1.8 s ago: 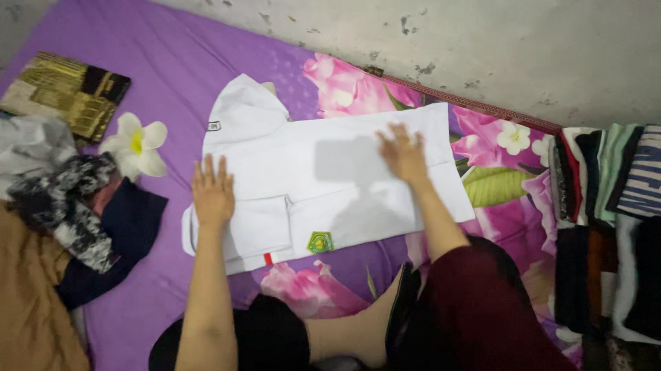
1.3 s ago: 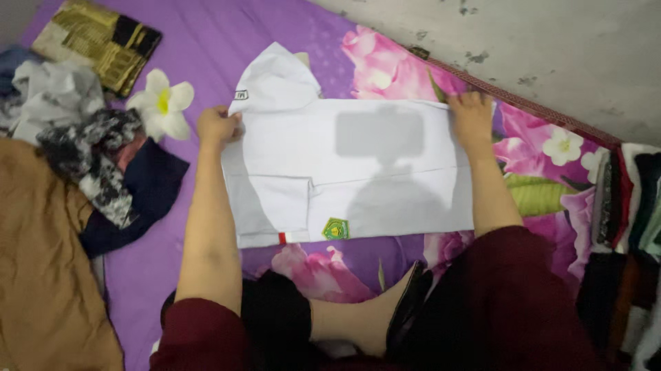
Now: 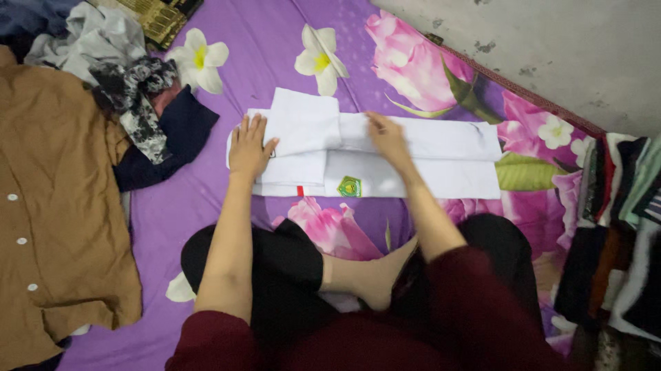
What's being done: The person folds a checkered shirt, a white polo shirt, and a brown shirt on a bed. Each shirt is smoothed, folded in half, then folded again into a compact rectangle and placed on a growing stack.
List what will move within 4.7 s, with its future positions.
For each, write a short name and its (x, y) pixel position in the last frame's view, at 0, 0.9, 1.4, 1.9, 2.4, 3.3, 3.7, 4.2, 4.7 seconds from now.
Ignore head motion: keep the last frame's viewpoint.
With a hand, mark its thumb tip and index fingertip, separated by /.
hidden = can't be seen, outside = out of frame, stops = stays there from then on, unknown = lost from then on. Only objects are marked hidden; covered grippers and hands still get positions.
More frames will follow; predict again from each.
white collared shirt: (362, 155) (367, 158) (368, 162) (360, 153) (356, 153) (359, 150) (361, 150) (364, 154) (317, 155)
left hand: (277, 138)/(265, 117) (269, 149)/(271, 138) (308, 155)/(303, 138) (358, 147)/(357, 126) (353, 142)/(355, 120) (351, 144)/(353, 122) (352, 143)/(350, 122) (385, 165)/(382, 149) (249, 135)/(284, 143)
right hand: (371, 125)/(370, 114) (336, 147)/(337, 133) (481, 154)/(490, 144) (475, 116)/(480, 117) (482, 111)/(483, 117) (487, 131)/(505, 124) (488, 137)/(501, 143) (483, 136)/(502, 127) (282, 186)/(278, 164)

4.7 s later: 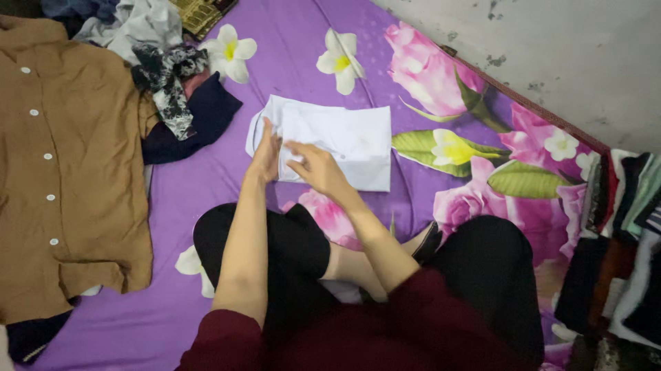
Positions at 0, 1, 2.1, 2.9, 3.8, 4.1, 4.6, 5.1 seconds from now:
left hand: (267, 118)/(298, 133) (282, 136)/(281, 126) (276, 153)/(270, 144) (254, 142)/(256, 138) (293, 134)/(290, 114) (319, 138)/(323, 119) (316, 134)/(311, 113) (261, 117)/(249, 100)
right hand: (292, 166)/(291, 145) (328, 159)/(326, 146) (331, 146)/(328, 143) (386, 123)/(385, 120) (420, 130)/(419, 130) (413, 119)/(417, 110) (370, 116)/(376, 108) (391, 133)/(396, 137)

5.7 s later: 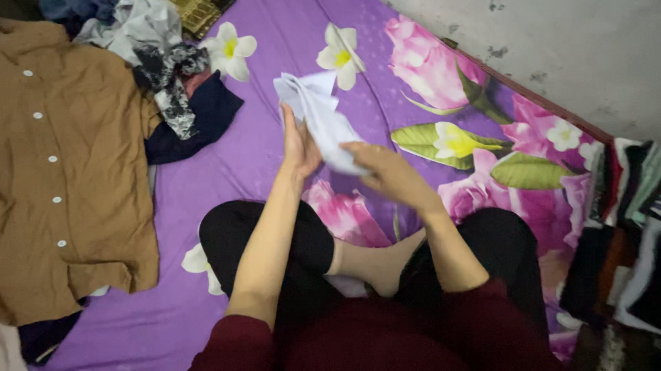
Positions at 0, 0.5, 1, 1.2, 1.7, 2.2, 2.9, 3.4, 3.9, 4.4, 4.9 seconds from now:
white collared shirt: (322, 124) (377, 169) (376, 161) (376, 161) (369, 157) (373, 170) (383, 213) (441, 221) (516, 238) (577, 241) outside
left hand: (284, 110)/(320, 111) (321, 145)/(315, 137) (374, 146)/(369, 123) (375, 144)/(371, 123) (347, 185)/(323, 165) (310, 201)/(337, 188) (386, 237)/(382, 216) (407, 255)/(400, 222) (457, 255)/(449, 212) (523, 242)/(517, 204) (655, 203)/(636, 171)
right hand: (364, 179)/(354, 162) (370, 226)/(366, 218) (378, 147)/(387, 127) (378, 142)/(386, 123) (399, 174)/(415, 163) (408, 182)/(403, 179) (391, 212)/(370, 204) (461, 209)/(441, 196) (578, 238)/(556, 211) (645, 253)/(622, 226) outside

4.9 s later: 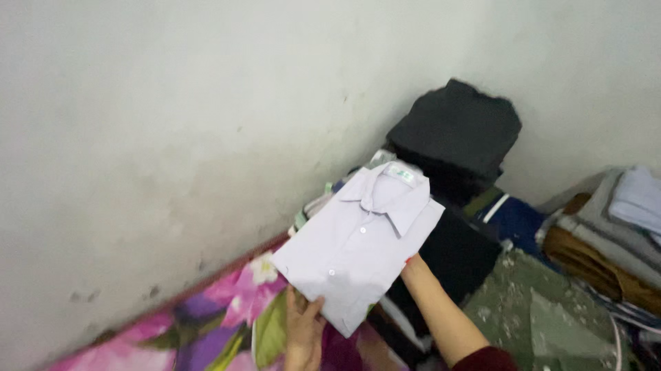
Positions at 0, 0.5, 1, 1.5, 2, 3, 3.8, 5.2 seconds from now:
white collared shirt: (357, 245) (365, 208) (371, 210) (358, 216) (365, 215) stops
left hand: (320, 297)/(296, 277) (334, 243)/(315, 231) (336, 242)/(316, 227) (313, 232)/(294, 211) (348, 232)/(334, 207) (243, 327)/(218, 309) outside unknown
right hand: (387, 201)/(364, 194) (393, 168)/(377, 159) (432, 166)/(408, 161) (389, 183)/(390, 169) (364, 190)/(369, 173) (276, 273)/(278, 253) outside unknown

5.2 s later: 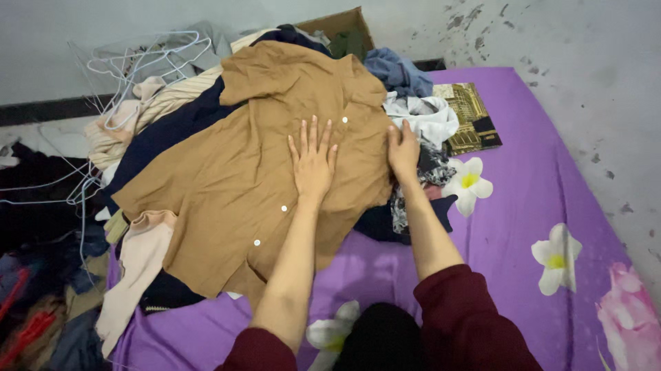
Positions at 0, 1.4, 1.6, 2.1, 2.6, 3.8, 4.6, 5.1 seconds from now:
brown button-up shirt: (279, 170) outside outside outside outside (567, 370) outside outside
left hand: (336, 144)/(328, 118) (569, 273)/(562, 253) (611, 306)/(624, 287) outside outside outside/(441, 366) outside/(435, 368) (441, 368)/(436, 355)
right hand: (391, 127)/(405, 118) outside outside outside outside outside outside outside

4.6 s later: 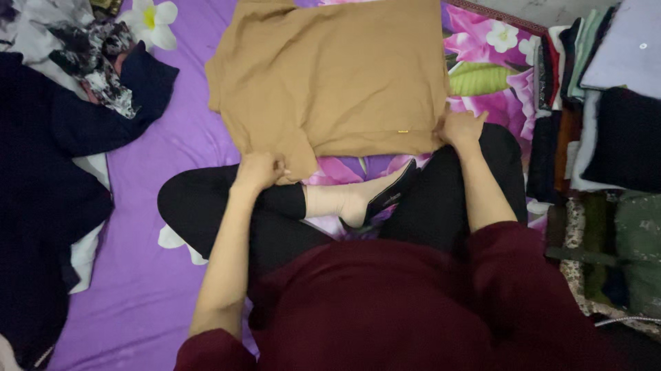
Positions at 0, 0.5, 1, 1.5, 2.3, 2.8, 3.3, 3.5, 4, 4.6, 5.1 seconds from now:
brown button-up shirt: (330, 82) (330, 84) (331, 80) (337, 94) (326, 102) (322, 93) (326, 89) (323, 87) (323, 86) (322, 81) (321, 69)
left hand: (287, 171)/(278, 168) (269, 164)/(263, 161) (248, 167)/(241, 165) (282, 167)/(274, 169) (240, 10)/(231, 28) outside/(232, 5) (232, 40)/(224, 44) (214, 22)/(215, 27) (228, 25)/(227, 33) (229, 23)/(220, 18) (280, 68)/(264, 49)
right hand: (435, 132)/(447, 123) (445, 108)/(451, 103) (479, 109)/(481, 106) (470, 133)/(470, 122) (421, 16)/(431, 29) (439, 0)/(436, 8) outside outside outside outside (319, 78)/(316, 58)

